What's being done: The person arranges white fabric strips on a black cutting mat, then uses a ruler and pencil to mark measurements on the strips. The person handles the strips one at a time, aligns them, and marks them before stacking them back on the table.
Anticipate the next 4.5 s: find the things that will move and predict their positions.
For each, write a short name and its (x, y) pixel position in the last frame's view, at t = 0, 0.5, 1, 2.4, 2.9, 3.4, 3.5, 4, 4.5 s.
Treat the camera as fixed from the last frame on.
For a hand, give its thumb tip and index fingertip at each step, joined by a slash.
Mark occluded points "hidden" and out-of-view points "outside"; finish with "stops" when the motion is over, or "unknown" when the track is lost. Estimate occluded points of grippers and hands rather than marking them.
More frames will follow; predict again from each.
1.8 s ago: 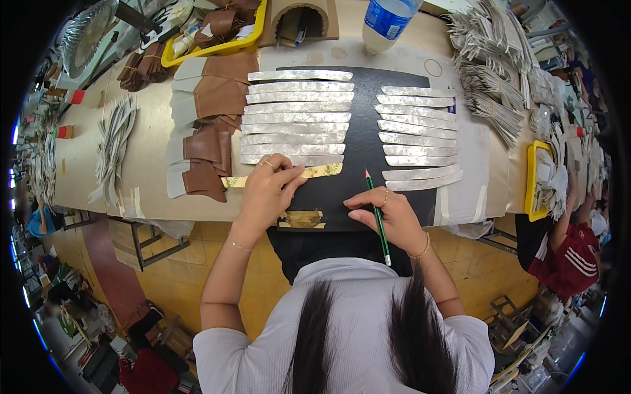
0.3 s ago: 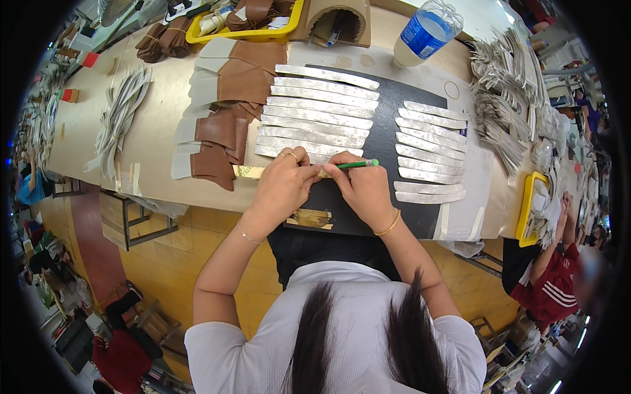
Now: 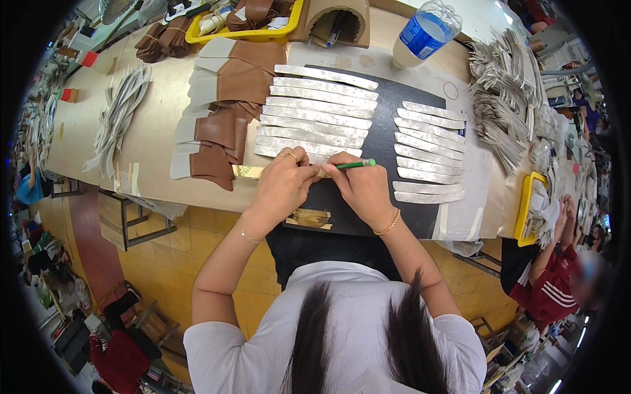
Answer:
yellow ruler template: (291, 173) (296, 158) (297, 158) (296, 156) (295, 156) (295, 155) (296, 155) (301, 147) (300, 147)
green pencil: (350, 165) (408, 160) (409, 164) (380, 154) (377, 154) (352, 153) (354, 151) (412, 150) (406, 154)
left hand: (316, 177)/(317, 170) (313, 165)/(315, 156) (314, 165)/(319, 155) (319, 164)/(322, 156) (319, 165)/(322, 157) (321, 165)/(318, 161) (320, 164)/(318, 162) (321, 154)/(323, 144) (322, 155)/(324, 145)
right hand: (325, 165)/(332, 166) (375, 151)/(374, 153) (378, 155)/(374, 158) (345, 152)/(347, 154) (343, 153)/(347, 155) (327, 154)/(334, 155) (328, 154)/(335, 155) (379, 140)/(375, 144) (373, 146)/(370, 149)

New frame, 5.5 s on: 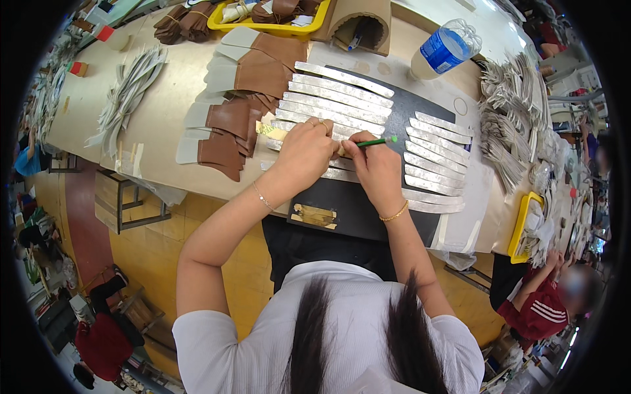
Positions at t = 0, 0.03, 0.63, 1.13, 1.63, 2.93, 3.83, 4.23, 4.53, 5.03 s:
yellow ruler template: (314, 143) (314, 141) (317, 133) (316, 132) (316, 132) (320, 125) (319, 124) (319, 124) (321, 123) (324, 114)
green pencil: (371, 143) (371, 145) (431, 160) (421, 159) (385, 133) (421, 144) (382, 119) (374, 114) (421, 119) (422, 127)
left hand: (335, 152)/(330, 151) (335, 152)/(330, 150) (335, 142)/(338, 134) (334, 144)/(338, 134) (336, 143)/(337, 135) (339, 135)/(340, 127) (340, 135)/(340, 128) (341, 134)/(338, 131) (341, 133)/(342, 123) (343, 125)/(346, 115)
right hand: (345, 143)/(351, 147) (345, 143)/(352, 147) (404, 144)/(399, 146) (392, 147)/(389, 148) (356, 131)/(360, 134) (393, 129)/(388, 131) (355, 118)/(359, 123) (349, 120)/(356, 124) (390, 108)/(386, 114) (394, 115)/(388, 121)

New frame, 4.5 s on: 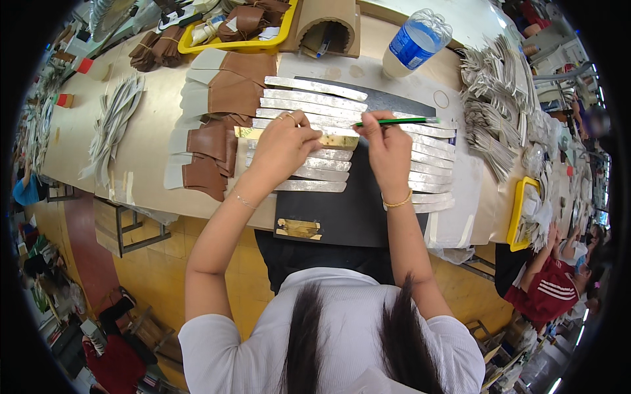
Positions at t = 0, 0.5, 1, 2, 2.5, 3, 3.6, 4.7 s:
yellow ruler template: (297, 138) (299, 128) (299, 127) (300, 120) (302, 117) (303, 117) (302, 116) (305, 108)
green pencil: (396, 121) (399, 130) (381, 122) (403, 116) (402, 125) (396, 122) (354, 104) (415, 120)
left hand: (318, 145)/(318, 135) (319, 137)/(321, 126) (321, 136)/(322, 127) (322, 128)/(322, 119) (323, 125)/(324, 115) (322, 126)/(324, 116) (324, 126)/(324, 119) (323, 118)/(324, 107)
right hand: (362, 115)/(360, 121) (367, 121)/(363, 128) (348, 120)/(349, 125) (372, 107)/(369, 113) (372, 116)/(367, 121) (362, 115)/(362, 119) (331, 108)/(339, 113) (385, 110)/(383, 116)

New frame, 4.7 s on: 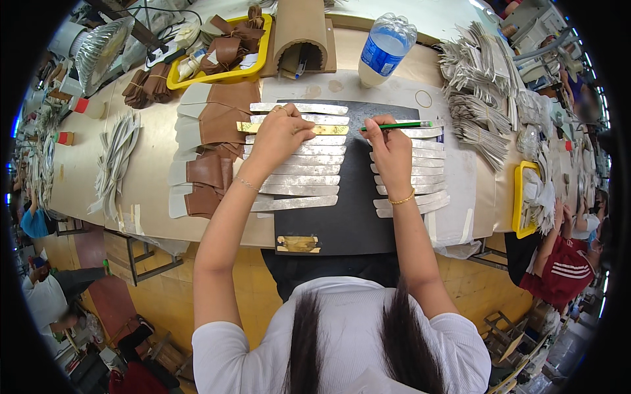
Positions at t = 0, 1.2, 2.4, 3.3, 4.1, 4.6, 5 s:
yellow ruler template: (293, 128) (293, 127) (293, 115) (295, 118) stops
green pencil: (397, 125) (359, 114) (391, 112) (388, 119) (384, 118) (364, 105) (341, 101)
left hand: (311, 135)/(310, 124) (314, 134)/(313, 124) (312, 119)/(312, 111) (311, 124)/(311, 114) (314, 124)/(314, 114) stops
right hand: (366, 120)/(366, 126) (329, 117)/(334, 122) (360, 106)/(361, 112) (358, 113)/(358, 119) (354, 114)/(354, 118) (334, 106)/(339, 112) (321, 106)/(328, 111)

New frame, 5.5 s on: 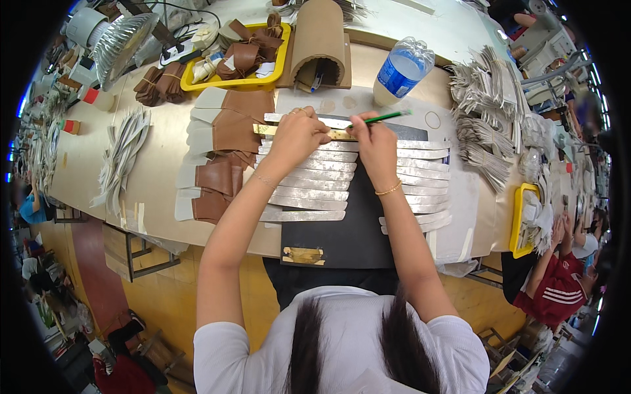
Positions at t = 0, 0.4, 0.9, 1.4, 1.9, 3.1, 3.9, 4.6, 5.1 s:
yellow ruler template: (307, 132) (307, 120) (309, 119) (309, 119) (309, 120) (388, 164) (469, 212) (473, 223) (473, 223)
green pencil: (380, 118) (404, 127) (398, 128) (394, 129) (373, 112) (410, 195) (469, 205) (467, 214) (467, 214)
bunch of white fabric strips: (309, 167) (309, 167) (309, 167) (309, 167) (309, 167) (309, 167) (309, 167) (307, 171) (297, 175)
bunch of white fabric strips: (416, 186) (416, 186) (416, 186) (416, 186) (416, 186) (416, 186) (416, 186) (411, 190) (404, 181)
left hand: (326, 137)/(326, 129) (322, 127)/(323, 118) (323, 128)/(324, 117) (323, 128)/(325, 118) (323, 128)/(325, 118) (340, 172)/(341, 158) (304, 218)/(302, 204) (308, 223)/(306, 219) (297, 204)/(295, 196)
right hand: (352, 117)/(354, 124) (374, 118)/(371, 127) (368, 121)/(366, 128) (364, 124)/(364, 129) (346, 112)/(349, 119) (369, 164)/(377, 148) (459, 201)/(468, 186) (399, 233)/(404, 226) (389, 218)/(394, 209)

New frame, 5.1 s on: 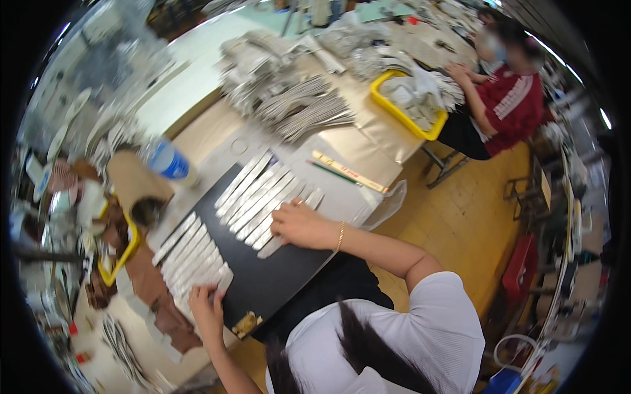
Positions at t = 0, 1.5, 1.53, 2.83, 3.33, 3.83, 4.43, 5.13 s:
bunch of white fabric strips: (200, 276) (211, 287) (210, 287) (196, 265) (194, 265) (199, 267) (190, 254) (188, 246)
bunch of white fabric strips: (269, 207) (292, 222) (291, 221) (273, 205) (271, 200) (276, 211) (265, 193) (264, 189)
left hand: (221, 292)/(214, 288) (227, 288)/(223, 280) (226, 287)/(222, 278) (214, 263)/(207, 255) (211, 259)/(201, 253) (215, 262)/(205, 254) (208, 249)/(199, 239) (207, 247)/(195, 231)
right hand: (285, 242)/(281, 233) (282, 240)/(279, 236) (281, 236)/(278, 232) (266, 219)/(258, 209) (262, 214)/(256, 205) (267, 225)/(258, 217) (258, 210)/(247, 199) (256, 209)/(244, 196)

